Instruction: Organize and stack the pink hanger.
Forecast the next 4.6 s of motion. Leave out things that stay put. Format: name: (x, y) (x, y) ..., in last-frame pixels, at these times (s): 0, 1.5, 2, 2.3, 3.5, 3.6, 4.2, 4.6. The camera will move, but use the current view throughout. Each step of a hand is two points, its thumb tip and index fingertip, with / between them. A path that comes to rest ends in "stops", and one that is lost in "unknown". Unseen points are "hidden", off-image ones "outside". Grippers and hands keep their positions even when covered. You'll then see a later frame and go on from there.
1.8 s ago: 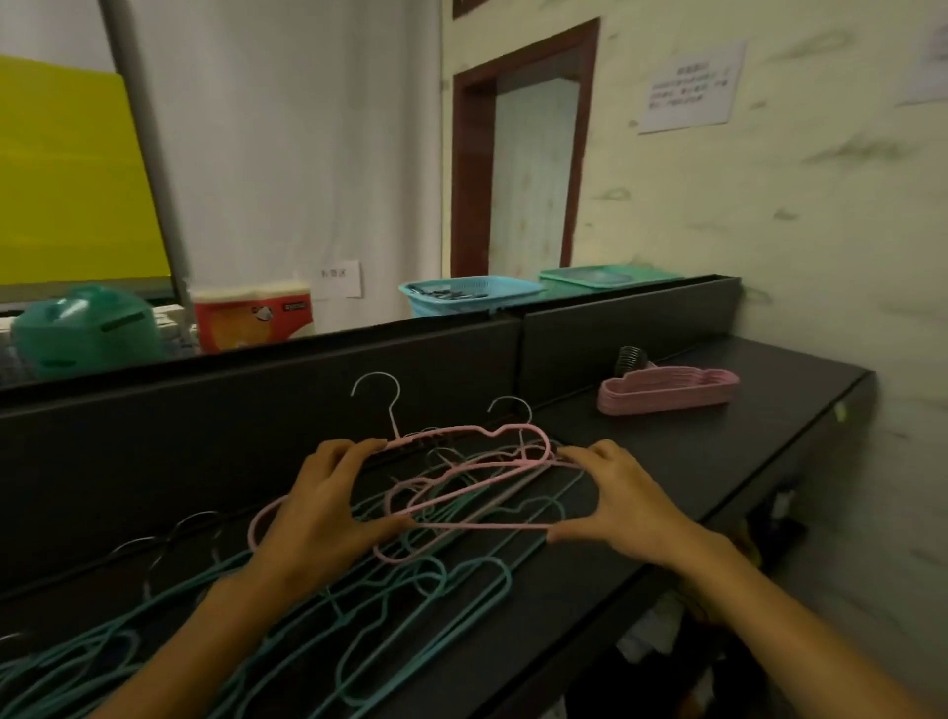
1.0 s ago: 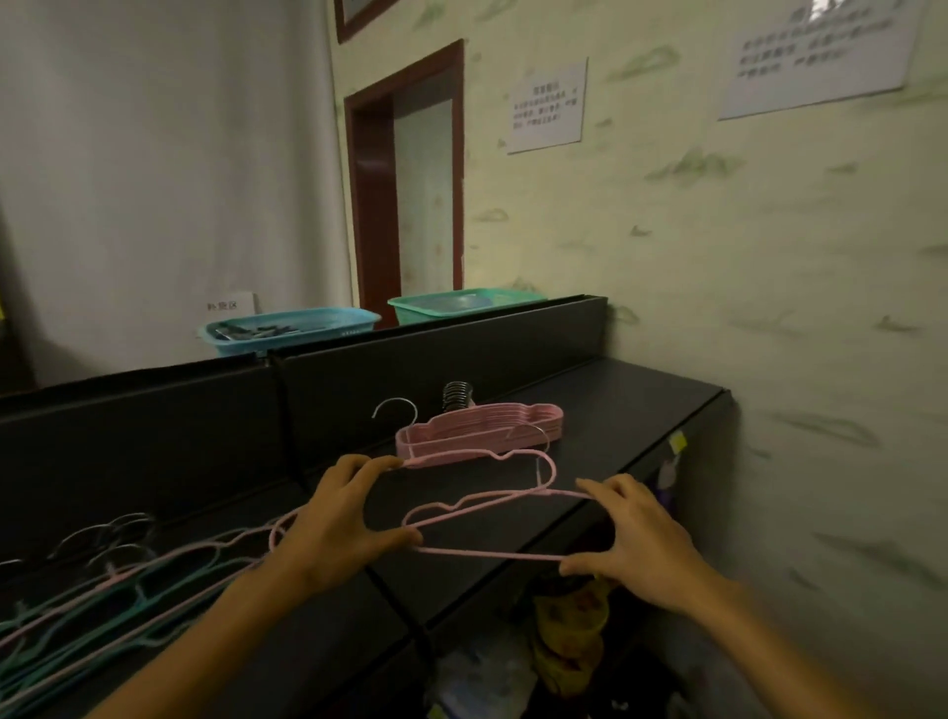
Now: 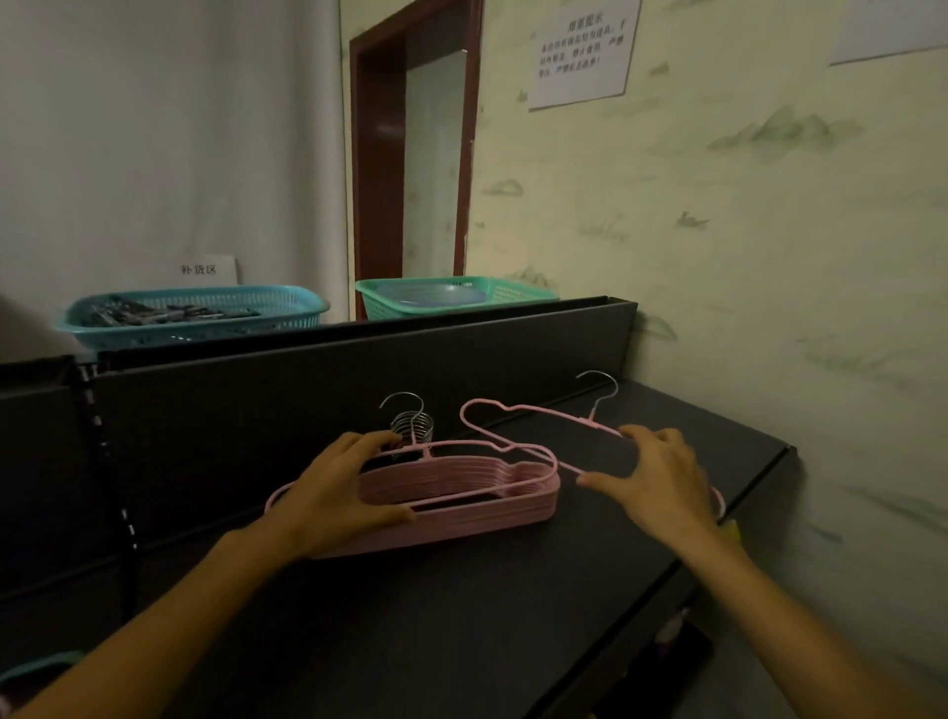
pink hanger: (590, 452) (502, 419) (512, 417) (511, 419) (433, 477) (425, 483) stops
left hand: (414, 510)/(402, 425) (433, 512)/(419, 428) (425, 512)/(406, 429) (423, 512)/(404, 430) (345, 534)/(304, 428) (344, 536)/(306, 431) (335, 525)/(312, 439) (326, 530)/(312, 447)
right hand: (575, 477)/(623, 428) (507, 445)/(541, 396) (520, 444)/(553, 397) (517, 447)/(551, 399) (467, 500)/(472, 432) (460, 505)/(463, 435) (460, 511)/(464, 443) (455, 512)/(462, 445)

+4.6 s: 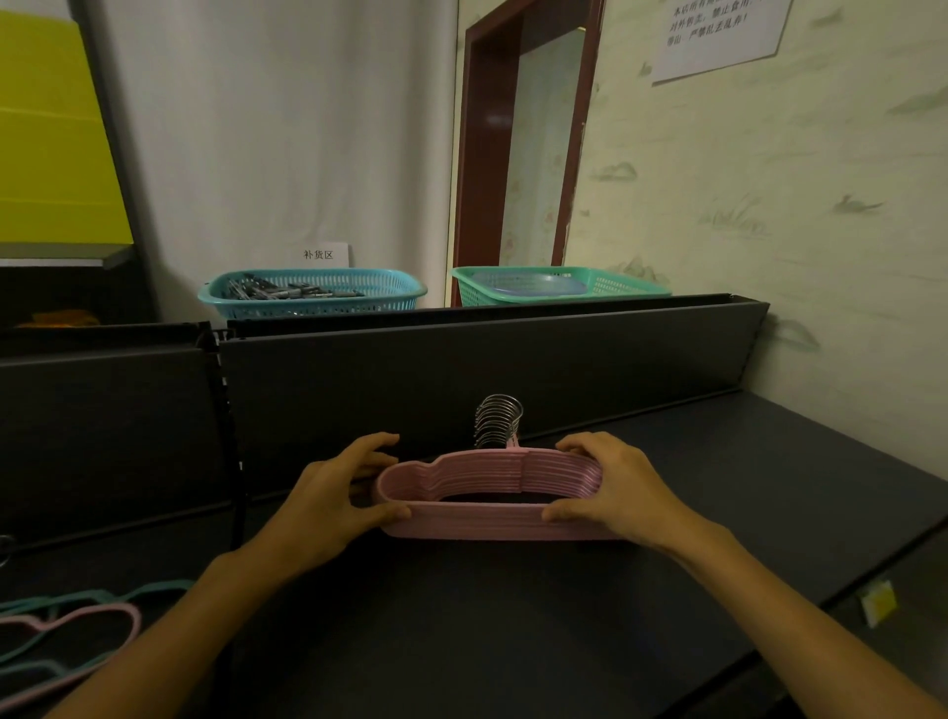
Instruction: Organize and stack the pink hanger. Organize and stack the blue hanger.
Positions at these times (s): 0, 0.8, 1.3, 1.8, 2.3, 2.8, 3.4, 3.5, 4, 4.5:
pink hanger: (508, 479) (506, 477) (486, 459) stops
pink hanger: (65, 645) (65, 645) (65, 645) (65, 645) outside outside outside outside outside (250, 553)
teal hanger: hidden hidden hidden outside outside outside outside outside outside (14, 707)
left hand: (405, 511)/(399, 427) (400, 514)/(392, 435) (310, 570)/(283, 482) outside unknown
right hand: (537, 516)/(549, 444) (546, 522)/(551, 444) (442, 496)/(430, 424) outside outside outside outside outside outside/(46, 564) (274, 656)/(315, 493)

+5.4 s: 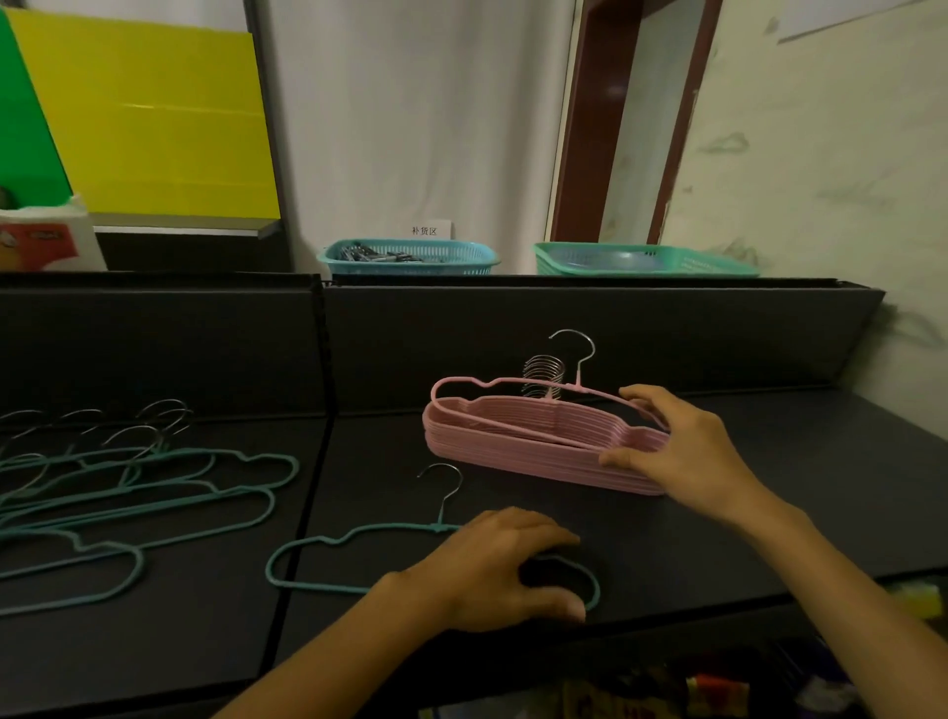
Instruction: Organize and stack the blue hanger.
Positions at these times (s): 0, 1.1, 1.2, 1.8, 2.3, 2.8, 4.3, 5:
pink hanger: (563, 420) (537, 417) (537, 418) (542, 420) stops
left hand: (580, 599)/(582, 531) (457, 427)/(452, 373) (454, 428)/(453, 375) (460, 432)/(469, 374) (453, 434)/(469, 377) (435, 432)/(422, 364) outside outside
right hand: (598, 462)/(618, 386) (567, 457)/(581, 388) (574, 460)/(586, 388) (603, 467)/(614, 398) (621, 478)/(618, 398) (571, 437)/(578, 362) outside outside

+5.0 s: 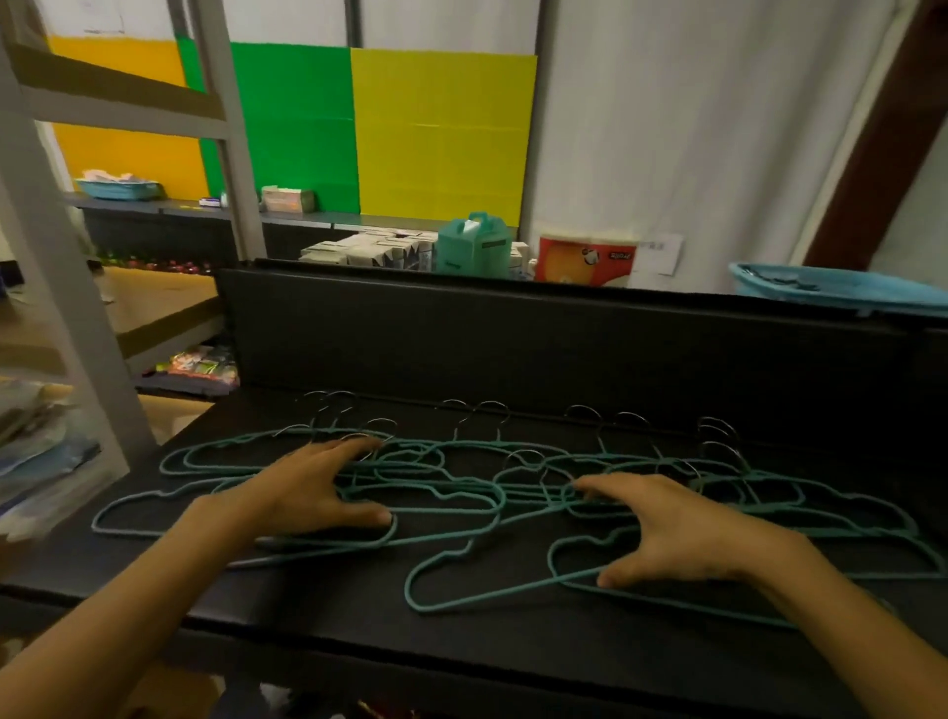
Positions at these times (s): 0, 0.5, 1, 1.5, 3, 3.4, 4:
teal hanger: (563, 546) (599, 579) (853, 670) outside outside outside outside
teal hanger: (348, 511) (373, 479) (579, 495) (933, 565) outside outside outside
left hand: (392, 516)/(383, 437) (405, 518)/(409, 424) (633, 553)/(604, 437) outside/(920, 500) outside outside outside
right hand: (593, 580)/(563, 470) (625, 639)/(637, 510) outside/(895, 593) outside outside outside outside

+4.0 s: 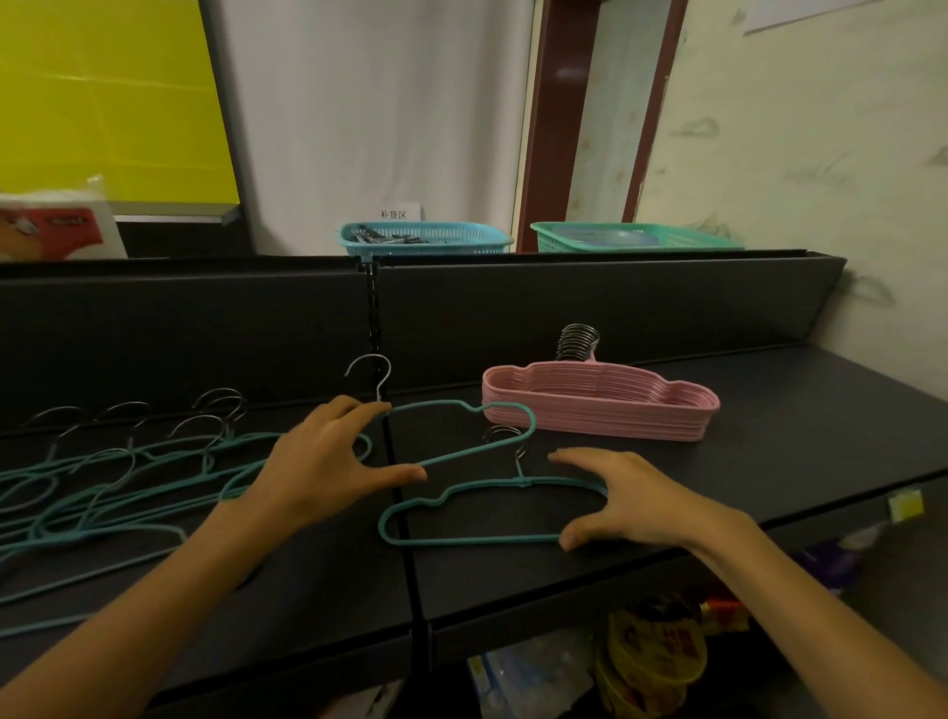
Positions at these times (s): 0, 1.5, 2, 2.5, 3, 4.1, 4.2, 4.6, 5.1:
teal hanger: (385, 448) (525, 510) stops
teal hanger: hidden hidden hidden hidden (21, 608) (69, 580) (120, 568) (310, 481) (363, 444)
teal hanger: hidden hidden hidden hidden hidden outside outside (128, 511) (168, 482)
left hand: (423, 474)/(392, 396) (585, 546)/(537, 462) (582, 546)/(539, 463) (459, 504)/(428, 437) (26, 562)/(38, 494) outside outside (157, 548)/(186, 462) (223, 515)/(226, 431)
right hand: (555, 541)/(542, 448) (645, 535)/(623, 463) (639, 533)/(619, 464) (525, 471)/(515, 402) (184, 518)/(188, 432) (71, 636)/(157, 489) (129, 623)/(203, 480) (317, 527)/(359, 413) (374, 484)/(401, 384)

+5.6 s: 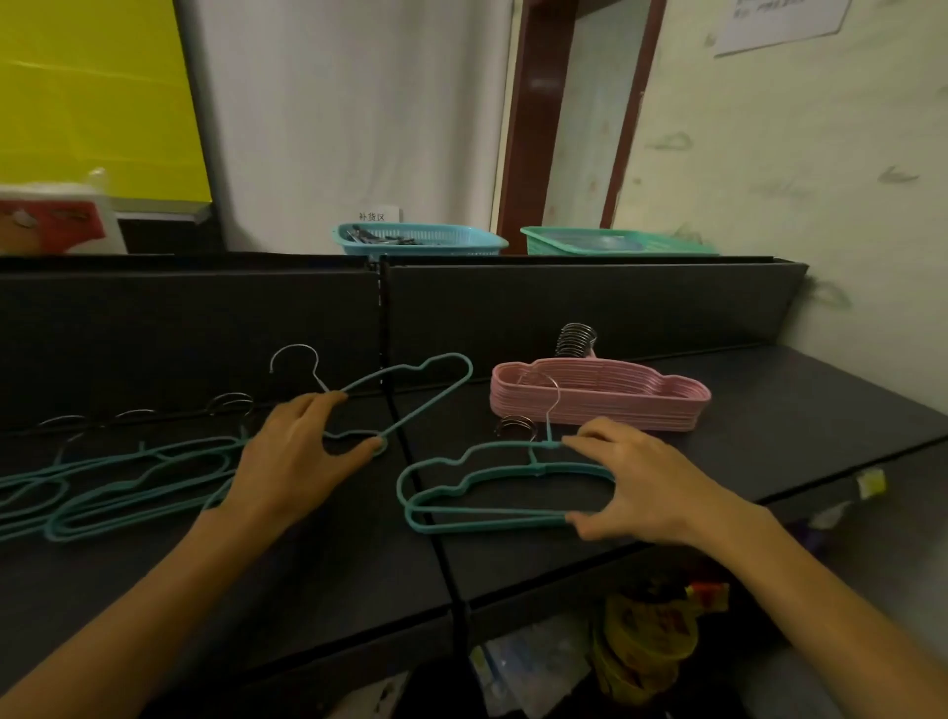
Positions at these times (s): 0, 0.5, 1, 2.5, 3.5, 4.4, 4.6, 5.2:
teal hanger: (344, 426) (392, 416) (392, 422) (542, 491) (549, 488) (550, 489) (551, 489) (561, 497)
left hand: (378, 441)/(343, 390) (422, 436)/(389, 385) (422, 443)/(389, 391) (565, 520)/(552, 441) (575, 514)/(562, 443) (535, 526)/(521, 449) (535, 525)/(519, 446) (311, 513)/(288, 456)
right hand: (558, 518)/(553, 424) (564, 519)/(554, 444) (562, 520)/(547, 452) (693, 405)/(689, 371) (640, 514)/(629, 435) (635, 516)/(615, 442) (623, 514)/(612, 437) (396, 471)/(399, 399)

